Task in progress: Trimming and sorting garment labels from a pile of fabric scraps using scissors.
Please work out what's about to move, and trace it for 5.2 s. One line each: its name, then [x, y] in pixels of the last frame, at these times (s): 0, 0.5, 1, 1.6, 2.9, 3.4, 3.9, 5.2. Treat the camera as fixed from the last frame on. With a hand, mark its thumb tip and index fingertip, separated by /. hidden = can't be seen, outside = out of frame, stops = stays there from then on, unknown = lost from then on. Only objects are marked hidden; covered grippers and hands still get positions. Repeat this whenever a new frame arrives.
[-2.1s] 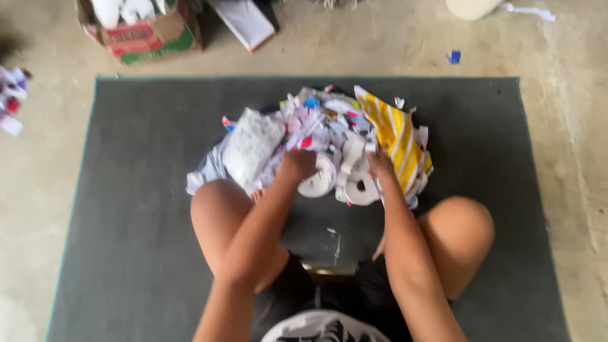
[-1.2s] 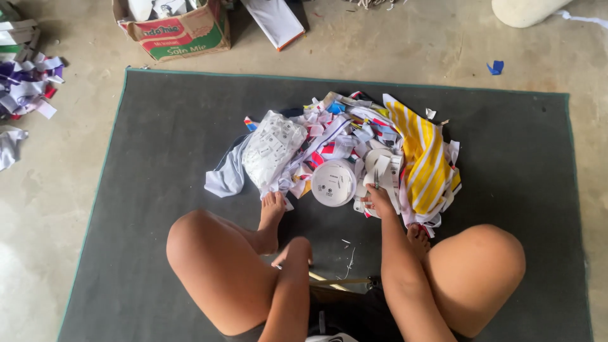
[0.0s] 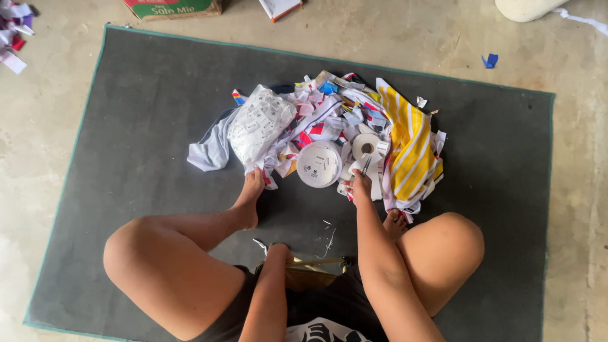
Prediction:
red and green thread snips: [366, 165] [384, 171] [384, 174] [388, 175] [401, 147] [419, 141] [433, 135] [422, 146]
white printed label strip: [371, 159] [376, 159] [378, 163] [380, 165] [371, 130] [364, 151] [396, 162] [373, 170]
left hand: [307, 261]/[299, 260] [320, 265]/[306, 261] [319, 274]/[306, 264] [326, 267]/[312, 254] [380, 131]/[375, 123] [379, 146]/[383, 135] [374, 154]/[393, 136] [381, 161]/[393, 140]
right hand: [356, 169]/[354, 170] [374, 173]/[372, 175] [376, 177]/[373, 177] [380, 179]/[376, 177] [389, 157]/[376, 149] [407, 140]/[394, 125] [414, 134]/[401, 127] [408, 147]/[401, 140]

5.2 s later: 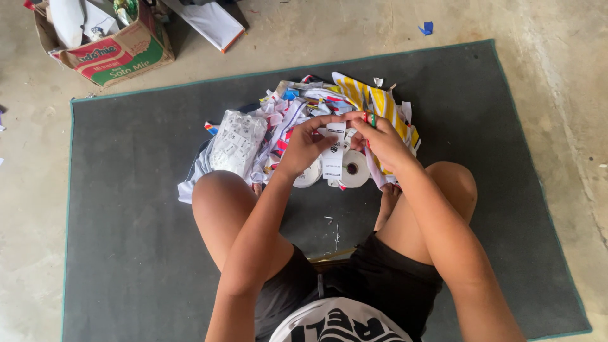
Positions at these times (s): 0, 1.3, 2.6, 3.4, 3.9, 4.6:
red and green thread snips: [369, 116] [384, 112] [380, 121] [369, 132] stops
white printed label strip: [333, 150] [349, 144] [340, 133] [350, 140] stops
left hand: [336, 139]/[339, 117] [349, 153]/[353, 118] [344, 148]/[339, 106] [350, 158]/[351, 115] stops
right hand: [356, 121]/[350, 117] [359, 123]/[359, 120] [392, 102]/[386, 139] [377, 115]/[378, 140] stops

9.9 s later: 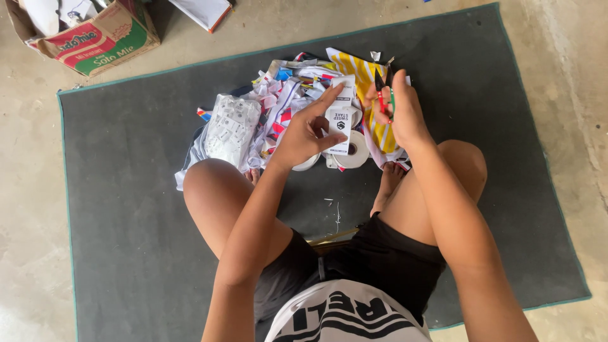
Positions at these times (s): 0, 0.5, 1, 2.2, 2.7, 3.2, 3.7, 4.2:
red and green thread snips: [384, 93] [394, 91] [408, 86] [422, 82] [421, 82] [422, 76] [394, 89] [365, 112]
white printed label strip: [342, 105] [355, 99] [365, 95] [373, 87] [379, 85] [375, 83] [355, 85] [329, 104]
single white garment label: [339, 131] [331, 118] [294, 115] hidden hidden hidden hidden hidden
left hand: [344, 139]/[340, 86] [334, 122]/[322, 75] [301, 128]/[294, 118] [333, 121]/[330, 103] outside/[469, 338] unknown
right hand: [400, 71]/[368, 94] [397, 70]/[366, 78] [413, 64]/[381, 71] [437, 62]/[395, 63] [438, 59]/[395, 59] [435, 53]/[396, 53] [408, 66]/[368, 68] [350, 123]/[338, 119]

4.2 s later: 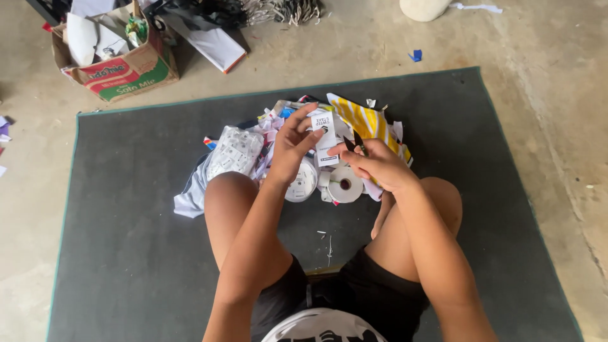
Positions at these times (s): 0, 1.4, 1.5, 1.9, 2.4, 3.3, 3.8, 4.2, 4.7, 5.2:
red and green thread snips: [356, 146] [359, 164] [358, 164] [363, 156] [370, 138] [367, 141] [363, 144] [354, 141] [333, 144] [356, 151]
white printed label strip: [325, 138] [311, 136] [315, 141] [325, 140] [325, 134] [330, 147] [335, 156] [333, 158] [316, 160] [335, 165]
left hand: [318, 134]/[312, 108] [319, 131]/[300, 93] [317, 130]/[302, 93] [323, 140]/[313, 105] [327, 144]/[315, 108] [339, 155]/[330, 119] [340, 160]/[338, 121] [340, 165]/[335, 121] [327, 166]/[321, 124] [343, 170]/[342, 129]
right hand: [342, 155]/[332, 152] [342, 178]/[336, 173] [340, 180]/[332, 174] [346, 172]/[341, 163] [377, 122]/[360, 140] [380, 123]/[375, 154] [374, 127]/[371, 157] [364, 125]/[363, 153] [337, 128]/[352, 153] [359, 133]/[366, 160]

